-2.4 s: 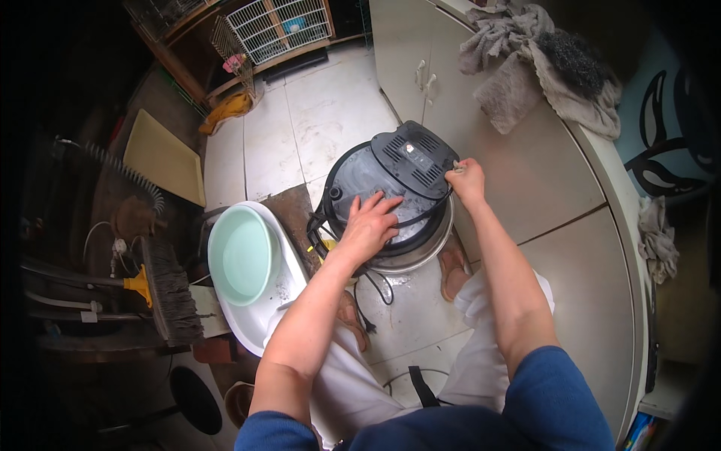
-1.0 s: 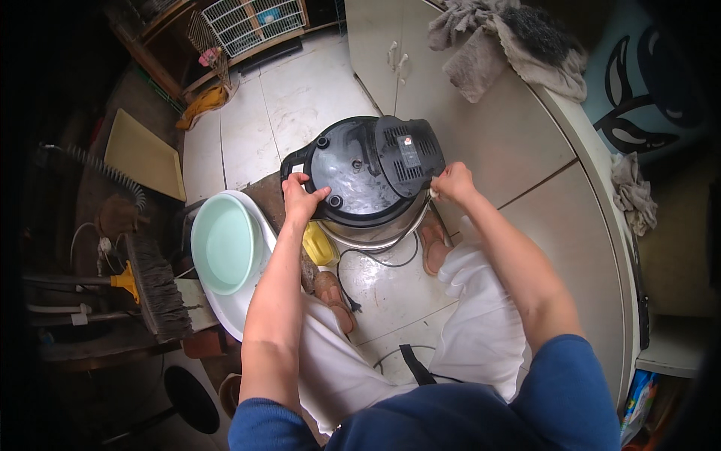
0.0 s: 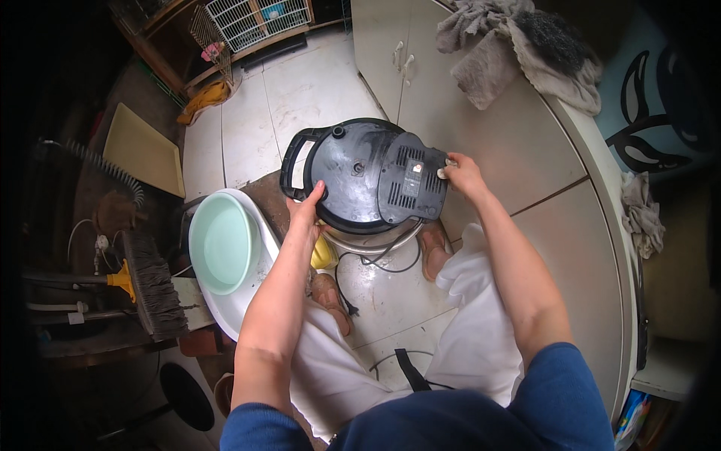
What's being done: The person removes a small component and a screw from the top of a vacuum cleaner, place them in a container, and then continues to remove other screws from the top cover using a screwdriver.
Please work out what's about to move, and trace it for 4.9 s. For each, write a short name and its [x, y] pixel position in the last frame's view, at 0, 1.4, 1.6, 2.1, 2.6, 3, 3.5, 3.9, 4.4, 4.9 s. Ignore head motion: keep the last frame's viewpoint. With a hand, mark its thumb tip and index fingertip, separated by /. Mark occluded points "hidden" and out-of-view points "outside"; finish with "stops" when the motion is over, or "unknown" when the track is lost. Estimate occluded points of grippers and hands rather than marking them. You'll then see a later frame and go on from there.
black round appliance with handle and vents: [364, 176] [357, 175] [355, 175] [354, 176] [358, 202] stops
small crumpled dirty wipe: [446, 167] [423, 211] [424, 206] [436, 194] [420, 182] [447, 197] [400, 236] [429, 253] [369, 273] hidden
left hand: [326, 181]/[296, 189] [322, 169]/[301, 153] [321, 170]/[299, 155] [307, 172]/[282, 167] [362, 182]/[360, 159] [452, 242]/[437, 183] [383, 243]/[386, 226] [418, 256]/[417, 245] [359, 282]/[352, 267] [392, 262]/[386, 248]
right hand: [445, 168]/[445, 159] [421, 212]/[429, 202] [419, 208]/[425, 196] [431, 199]/[434, 187] [442, 190]/[421, 164] [459, 201]/[458, 179] [458, 265]/[450, 219] [469, 277]/[465, 231] [507, 278]/[498, 257] [643, 351]/[648, 344]

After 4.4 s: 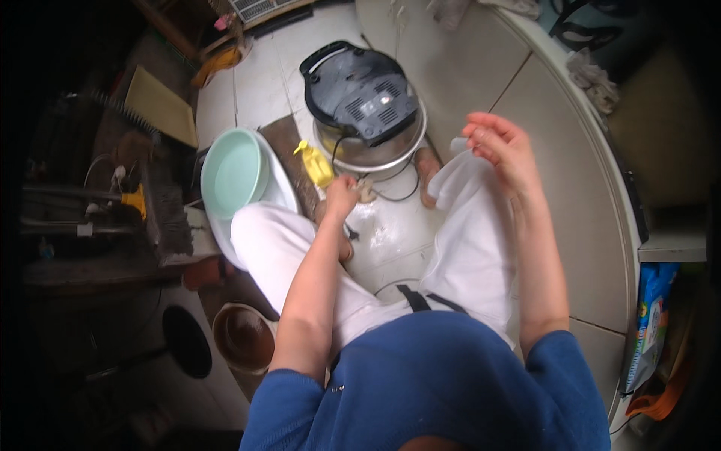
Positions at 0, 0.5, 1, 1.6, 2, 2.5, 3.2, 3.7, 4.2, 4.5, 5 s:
small crumpled dirty wipe: [364, 191] hidden hidden [357, 204] stops
blue-grey bin with flower print: [586, 20] [586, 20] [586, 20] outside outside outside outside outside outside outside outside
left hand: [354, 195]/[347, 183] [383, 172]/[377, 159] [416, 79]/[408, 54] unknown
right hand: [472, 129]/[464, 119] [585, 88]/[580, 74] unknown

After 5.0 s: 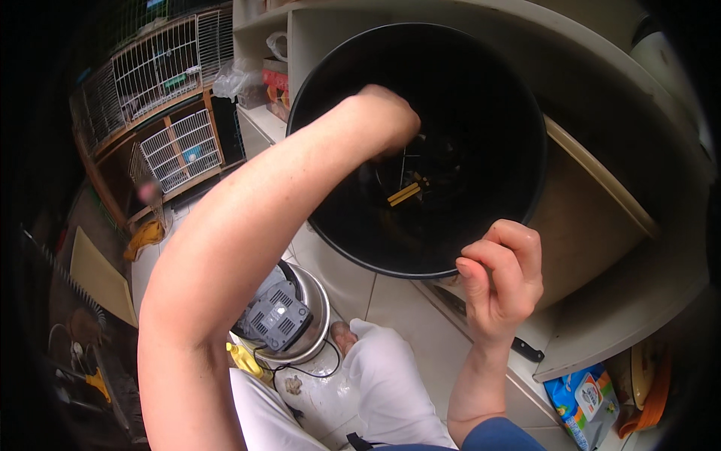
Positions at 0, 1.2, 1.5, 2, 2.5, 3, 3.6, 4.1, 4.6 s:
blue-grey bin with flower print: [417, 151] [420, 152] [412, 151] [412, 150] [418, 148] [415, 130] [435, 134] [430, 134] [437, 135]
yellow-handled screwdriver: [406, 193] hidden hidden hidden [404, 163] [347, 166] [194, 200] [237, 285] [256, 331]
small black-handled screwdriver: hidden hidden hidden hidden hidden [405, 116] [178, 104] [225, 222] [249, 277]
left hand: [382, 161]/[384, 154] [419, 156]/[415, 154] [435, 183]/[432, 181] [457, 182]/[459, 174] [452, 151]/[451, 142] [395, 91]/[402, 92] [167, 101]/[173, 98] [207, 222]/[210, 223] [227, 277]/[220, 275]
right hand: [447, 256]/[470, 251] [464, 249]/[473, 250] [452, 249]/[462, 253] [457, 244]/[471, 251] [469, 235]/[480, 245] [462, 204]/[479, 214] [467, 96]/[477, 77] [443, 85]/[464, 83] [323, 215]/[320, 198]

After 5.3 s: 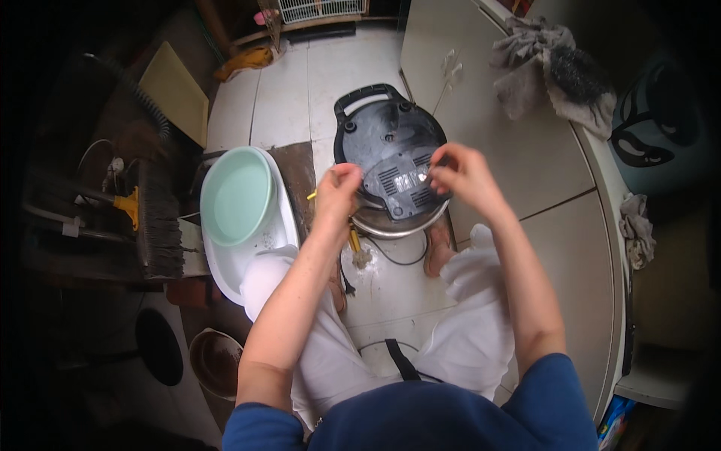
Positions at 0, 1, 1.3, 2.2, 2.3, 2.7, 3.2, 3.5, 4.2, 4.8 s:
yellow-handled screwdriver: [354, 235] [401, 264] [400, 265] [405, 261] [408, 261] hidden hidden hidden hidden [398, 265]
small black-handled screwdriver: [433, 173] [386, 178] [382, 179] [381, 178] [383, 176] [382, 175] [373, 175] [396, 168] [378, 179] [384, 180]
left hand: [363, 176]/[359, 175] [412, 212]/[394, 204] [416, 214]/[395, 204] [417, 203]/[408, 204] [420, 202]/[410, 202] [421, 201]/[408, 187] [421, 202]/[408, 189] [417, 204]/[402, 194] [413, 202]/[398, 191] [411, 205]/[402, 194]
right hand: [432, 174]/[428, 165] [384, 171]/[389, 168] [383, 172]/[386, 168] [389, 174]/[395, 170] [389, 172]/[396, 171] [387, 172]/[391, 167] [386, 170]/[390, 169] [400, 170]/[401, 166] [385, 178]/[383, 175] [388, 180]/[387, 180]

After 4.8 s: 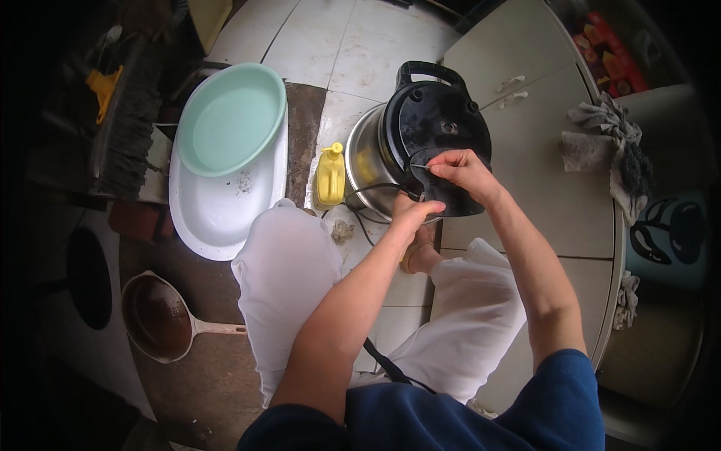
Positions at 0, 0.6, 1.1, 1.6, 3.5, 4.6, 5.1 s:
small black-handled screwdriver: [427, 167] [429, 164] [425, 165] [469, 158] [462, 154] [460, 158] [458, 149]
right hand: [432, 169]/[428, 168] [435, 166]/[432, 162] [432, 166]/[431, 165] [472, 162]/[465, 161] [464, 151]/[465, 156] [467, 157]/[460, 163] [467, 153]/[462, 149]

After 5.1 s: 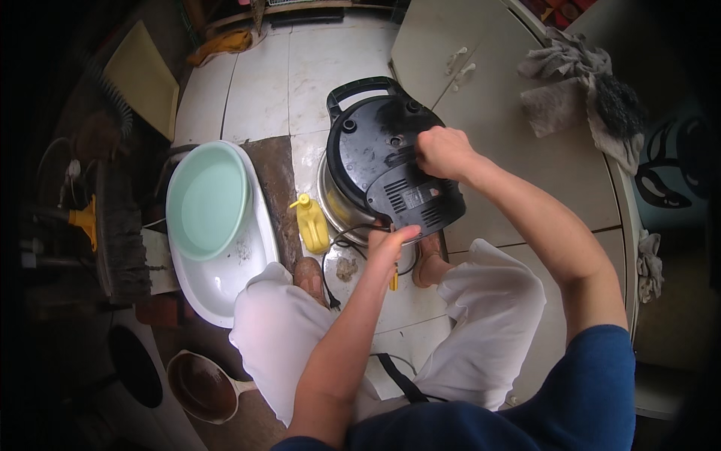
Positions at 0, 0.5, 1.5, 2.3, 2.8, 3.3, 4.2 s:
small black-handled screwdriver: [418, 159] [424, 156] hidden hidden [437, 150] [436, 153] [435, 158]
right hand: [428, 160]/[423, 157] [419, 153]/[426, 163] [428, 155]/[434, 155] [433, 164]/[438, 165] [421, 141]/[428, 148] [434, 157]/[437, 154] [433, 157]/[440, 163]

